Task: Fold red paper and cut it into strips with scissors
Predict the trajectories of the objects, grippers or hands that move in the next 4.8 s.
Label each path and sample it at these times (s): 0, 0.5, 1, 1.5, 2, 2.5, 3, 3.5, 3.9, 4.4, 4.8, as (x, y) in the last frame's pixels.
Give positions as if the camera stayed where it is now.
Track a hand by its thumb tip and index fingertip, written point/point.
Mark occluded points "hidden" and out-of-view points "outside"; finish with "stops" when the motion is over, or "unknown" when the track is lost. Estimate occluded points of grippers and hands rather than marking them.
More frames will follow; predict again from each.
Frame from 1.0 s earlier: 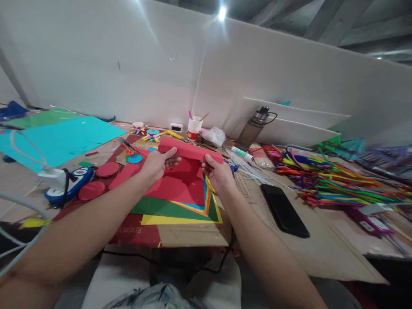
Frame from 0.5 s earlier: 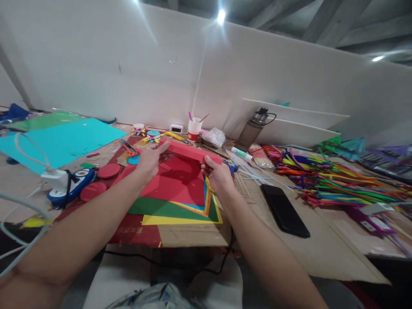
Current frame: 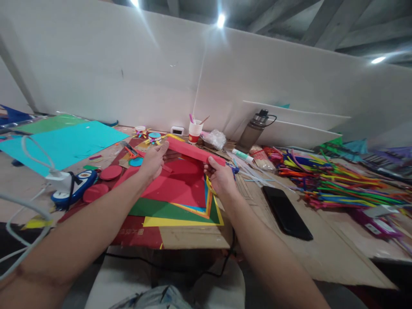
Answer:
red paper sheet: (194, 154) (192, 156) (191, 155) (187, 157) (189, 155) (183, 152) (182, 154) (177, 154) (176, 154) (179, 152) (181, 156)
left hand: (170, 140)/(175, 146) (165, 142)/(169, 148) (155, 138)/(169, 149) (174, 147)/(175, 155) (162, 136)/(173, 147) (167, 141)/(168, 146) (175, 147)/(176, 152) (171, 143)/(170, 149) (150, 133)/(152, 138) (189, 158)/(187, 163) (163, 143)/(162, 143)
right hand: (208, 157)/(210, 160) (204, 157)/(206, 160) (206, 158)/(206, 160) (201, 160)/(203, 162) (203, 158)/(205, 160) (197, 161)/(194, 164) (193, 163)/(191, 167) (189, 168)/(184, 172) stops

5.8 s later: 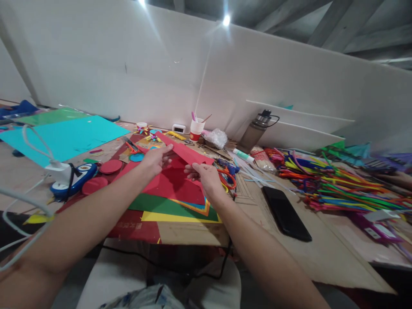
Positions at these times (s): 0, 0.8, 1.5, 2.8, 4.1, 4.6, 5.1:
red paper sheet: (185, 154) (181, 150) (172, 136) (174, 143) stops
scissors with yellow and red handles: hidden (209, 169) (224, 159) (203, 175) stops
left hand: (173, 145)/(171, 146) (174, 145)/(167, 146) (177, 142)/(172, 136) (182, 151)/(177, 142) stops
right hand: (191, 163)/(187, 168) (207, 163)/(205, 164) (217, 168)/(215, 158) (193, 175)/(194, 182) (192, 176)/(194, 183) (192, 175)/(191, 181) (191, 176)/(190, 183)

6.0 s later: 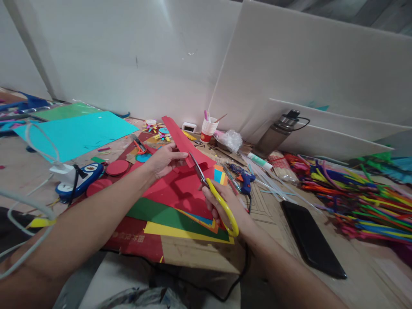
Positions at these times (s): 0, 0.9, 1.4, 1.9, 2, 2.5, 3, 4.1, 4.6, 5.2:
red paper sheet: (183, 147) (185, 149) (185, 149) (186, 149) (186, 149) (187, 151) stops

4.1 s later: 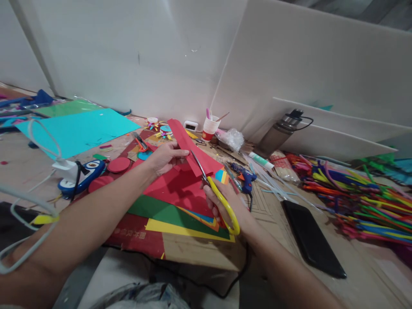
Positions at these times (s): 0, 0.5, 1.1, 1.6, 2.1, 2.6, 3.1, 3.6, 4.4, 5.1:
red paper sheet: (189, 149) (190, 150) (190, 151) (190, 152) (190, 152) (191, 151) (192, 150) (191, 152) (194, 156) (194, 158)

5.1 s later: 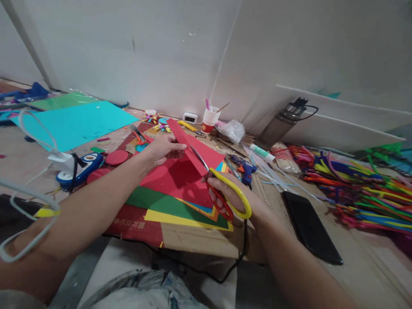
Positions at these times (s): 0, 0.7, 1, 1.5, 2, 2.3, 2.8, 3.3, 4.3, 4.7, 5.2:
right hand: (206, 179)/(207, 187) (204, 178)/(204, 181) (201, 178)/(205, 188) (203, 182)/(207, 188) (206, 187)/(212, 196) (206, 186)/(212, 193) (204, 181)/(206, 187) (206, 185)/(210, 189) unknown

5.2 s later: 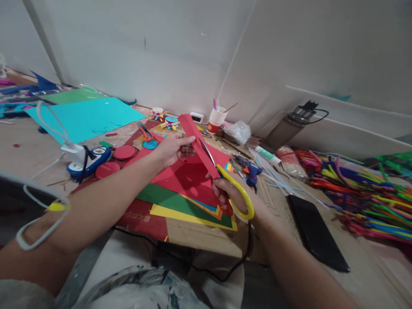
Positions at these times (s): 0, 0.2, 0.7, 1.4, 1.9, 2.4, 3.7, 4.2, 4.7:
right hand: (213, 181)/(216, 186) (214, 182)/(218, 186) (214, 182)/(218, 187) (212, 181)/(216, 186) (207, 178)/(210, 184) (213, 175)/(208, 180) (212, 176)/(214, 184) (213, 176)/(211, 182) (213, 176)/(208, 180)

